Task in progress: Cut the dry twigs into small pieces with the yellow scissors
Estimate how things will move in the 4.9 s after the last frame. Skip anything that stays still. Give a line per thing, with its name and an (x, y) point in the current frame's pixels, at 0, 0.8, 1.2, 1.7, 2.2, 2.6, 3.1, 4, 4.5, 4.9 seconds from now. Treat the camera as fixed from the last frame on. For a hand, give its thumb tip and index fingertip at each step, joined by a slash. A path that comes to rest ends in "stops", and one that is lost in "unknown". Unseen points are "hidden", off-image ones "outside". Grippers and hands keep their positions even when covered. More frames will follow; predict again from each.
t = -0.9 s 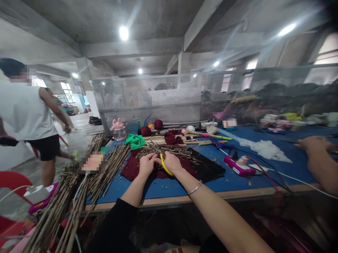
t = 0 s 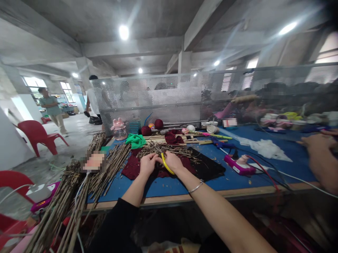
right hand: (157, 159)/(165, 158) (156, 161)/(165, 156) (156, 162)/(164, 156) (156, 160)/(164, 159) (156, 160)/(166, 157) (156, 160)/(165, 159) (157, 162)/(164, 155) (157, 160)/(165, 159) (157, 159)/(165, 158) (157, 159)/(157, 157)

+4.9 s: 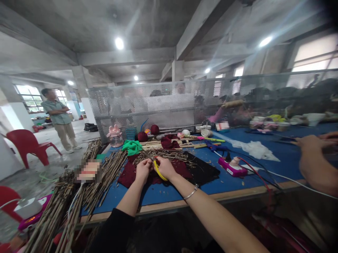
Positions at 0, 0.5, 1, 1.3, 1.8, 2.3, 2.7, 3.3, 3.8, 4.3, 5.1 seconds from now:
yellow-handled scissors: (156, 166) (159, 163) (162, 162) (162, 163) (160, 162) (159, 165) stops
right hand: (154, 165)/(154, 163) (156, 164)/(156, 165) (157, 163)/(156, 164) (157, 163)/(157, 165) (154, 163)/(155, 164) (153, 167)/(159, 158) (152, 169)/(160, 160) (153, 168)/(161, 164) (153, 168)/(162, 164) (154, 165)/(162, 164) (152, 168)/(159, 162)

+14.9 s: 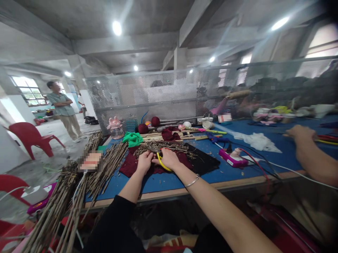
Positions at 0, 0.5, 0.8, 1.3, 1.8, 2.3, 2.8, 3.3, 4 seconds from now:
yellow-handled scissors: (159, 158) (158, 159) (159, 159) (159, 159) (161, 156) (166, 148) (162, 151) stops
left hand: (154, 153)/(156, 155) (154, 154)/(156, 156) (153, 154)/(155, 156) (154, 154)/(155, 157) (156, 152)/(156, 155) (154, 144)/(152, 144) (157, 146)/(155, 147) stops
right hand: (153, 161)/(162, 154) (154, 161)/(162, 155) (153, 160)/(163, 154) (153, 159)/(163, 155) (156, 158)/(165, 156) (160, 150)/(165, 144) (157, 156)/(160, 146) (156, 156)/(161, 150) (156, 157)/(161, 151)

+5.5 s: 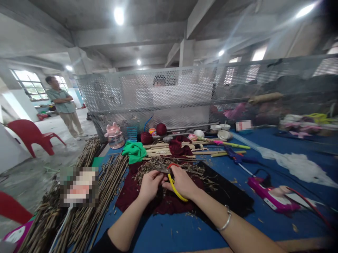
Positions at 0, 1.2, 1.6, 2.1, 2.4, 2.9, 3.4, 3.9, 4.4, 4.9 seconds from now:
left hand: (166, 174)/(167, 174) (162, 169)/(165, 174) (163, 170)/(166, 176) (163, 169)/(165, 175) (164, 168)/(163, 167) (165, 168)/(165, 165) (165, 169)/(167, 168) (163, 169)/(166, 171) (165, 170)/(168, 169) (165, 169)/(163, 167)
right hand: (164, 184)/(170, 174) (165, 180)/(169, 169) (165, 182)/(170, 172) (165, 180)/(173, 177) (168, 177)/(174, 170) (167, 180)/(171, 170) (165, 181)/(169, 168) (164, 180)/(172, 174) (164, 180)/(171, 172) (166, 176)/(174, 175)

